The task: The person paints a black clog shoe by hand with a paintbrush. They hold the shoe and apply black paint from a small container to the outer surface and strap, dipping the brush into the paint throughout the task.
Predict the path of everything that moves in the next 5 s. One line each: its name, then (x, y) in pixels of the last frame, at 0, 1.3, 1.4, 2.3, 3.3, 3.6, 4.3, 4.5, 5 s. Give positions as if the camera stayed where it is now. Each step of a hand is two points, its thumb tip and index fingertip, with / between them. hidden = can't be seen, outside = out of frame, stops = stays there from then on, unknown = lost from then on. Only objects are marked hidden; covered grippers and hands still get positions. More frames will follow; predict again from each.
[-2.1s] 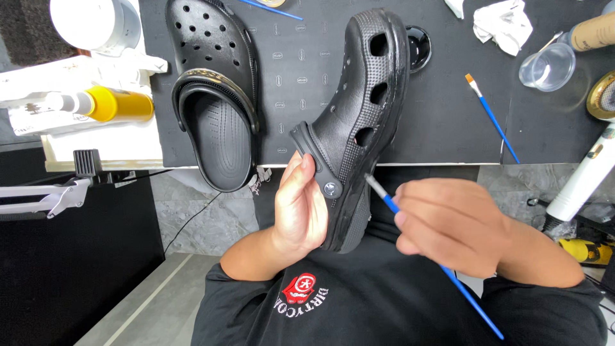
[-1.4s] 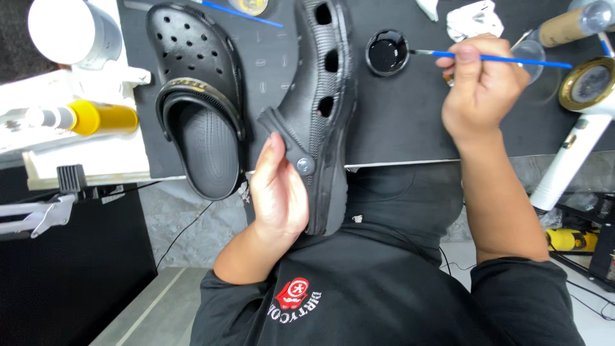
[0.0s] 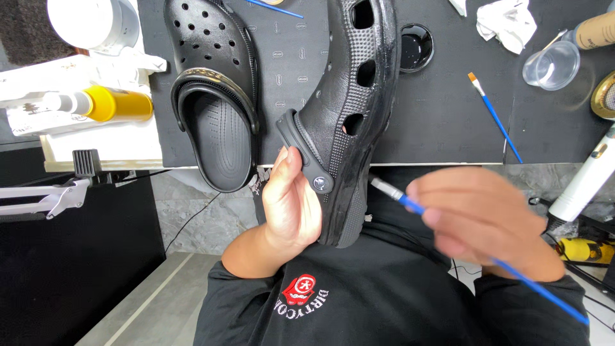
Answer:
black clog shoe: (344, 117) (349, 122) (349, 122) (351, 124) (354, 126) (350, 124) (355, 119) stops
blue-handled paintbrush: (478, 250) (445, 271) (467, 259) (496, 264) (561, 225) (486, 235) (460, 249) (438, 269) (453, 263)
left hand: (289, 148)/(319, 121) (295, 159)/(321, 121) (295, 160)/(322, 124) (295, 166)/(317, 125) (300, 166)/(318, 126) stops
right hand: (427, 241)/(425, 206) (405, 262)/(411, 224) (414, 255)/(421, 215) (437, 242)/(444, 211) (474, 191)/(489, 157) (434, 204)/(445, 178) (410, 237)/(419, 209) (401, 257)/(408, 224) (408, 253)/(416, 217)

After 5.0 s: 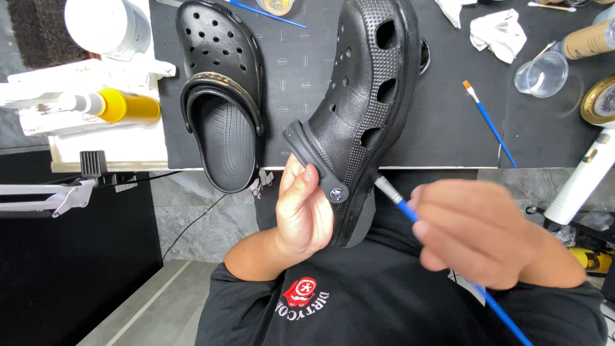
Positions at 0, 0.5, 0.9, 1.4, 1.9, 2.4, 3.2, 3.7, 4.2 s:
black clog shoe: (360, 127) (359, 123) (358, 122) (359, 121) (356, 120) (357, 126) (354, 124) (354, 117) (351, 116)
blue-handled paintbrush: (455, 263) (458, 264) (464, 261) (431, 265) (462, 234) (477, 230) (436, 286) (441, 256) (485, 207)
left hand: (308, 166)/(330, 127) (307, 160)/(325, 127) (306, 159)/(325, 126) (307, 158)/(325, 125) (306, 158)/(324, 125) (306, 162)/(324, 128) (304, 160)/(321, 129) (302, 151)/(324, 127) (303, 145)/(333, 128)
right hand: (412, 255)/(419, 220) (405, 258)/(410, 222) (407, 253)/(405, 224) (390, 255)/(397, 225) (413, 218)/(411, 197) (425, 208)/(422, 191) (393, 274)/(398, 242) (400, 253)/(404, 222) (437, 205)/(427, 187)

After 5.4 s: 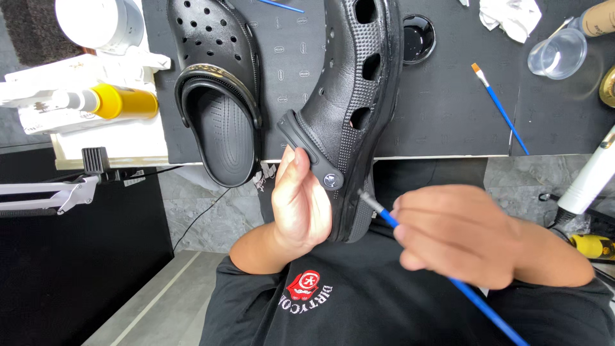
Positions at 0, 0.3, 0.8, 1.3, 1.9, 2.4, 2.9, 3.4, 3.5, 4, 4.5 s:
black clog shoe: (351, 110) (349, 109) (347, 107) (350, 111) (345, 106) (340, 103) (345, 103) (345, 99) (343, 96) (345, 93) (359, 104)
blue-handled paintbrush: (448, 274) (451, 271) (477, 245) (486, 257) (430, 271) (448, 284) (462, 241) (488, 224) (486, 225) (480, 211) (506, 222)
left hand: (295, 149)/(318, 114) (295, 152)/(316, 113) (295, 152)/(312, 111) (297, 153)/(316, 114) (293, 146)/(313, 110) (291, 147)/(309, 108) (293, 145)/(312, 112) (292, 136)/(319, 113) (292, 129)/(322, 109) (294, 125)/(322, 105) (301, 142)/(326, 110)
right hand: (403, 261)/(408, 229) (398, 264)/(405, 231) (415, 229)/(414, 203) (419, 233)/(418, 205) (387, 258)/(395, 229) (387, 265)/(391, 237) (410, 229)/(410, 208) (422, 207)/(419, 188) (426, 217)/(420, 196) (435, 202)/(421, 181) (454, 213)/(435, 184)

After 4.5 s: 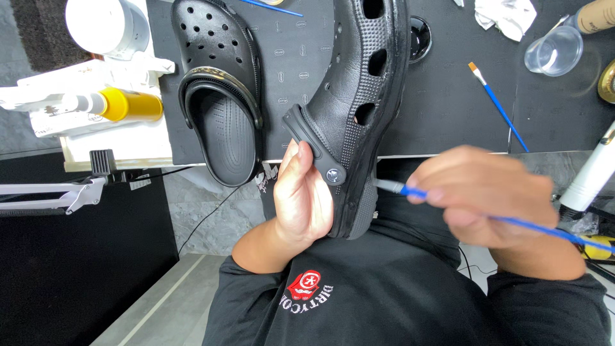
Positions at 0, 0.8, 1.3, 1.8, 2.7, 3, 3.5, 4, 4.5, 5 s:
black clog shoe: (356, 106) (357, 109) (356, 105) (354, 105) (363, 120) (361, 125) (362, 129) (360, 134) (361, 141) (364, 147)
blue-handled paintbrush: (498, 217) (491, 242) (462, 251) (469, 230) (542, 210) (578, 174) (607, 176) outside outside outside
left hand: (299, 143)/(324, 112) (302, 150)/(325, 112) (302, 149)/(321, 111) (302, 149)/(320, 110) (305, 165)/(328, 120) (306, 169)/(326, 123) (306, 171)/(329, 125) (303, 169)/(327, 128) (304, 174)/(330, 129) (307, 182)/(328, 136)
right hand: (446, 209)/(429, 182) (427, 231)/(420, 207) (406, 235)/(405, 212) (410, 216)/(408, 192) (479, 186)/(472, 158) (523, 151)/(521, 134) (558, 162)/(543, 131) outside/(600, 88) outside/(601, 70) outside

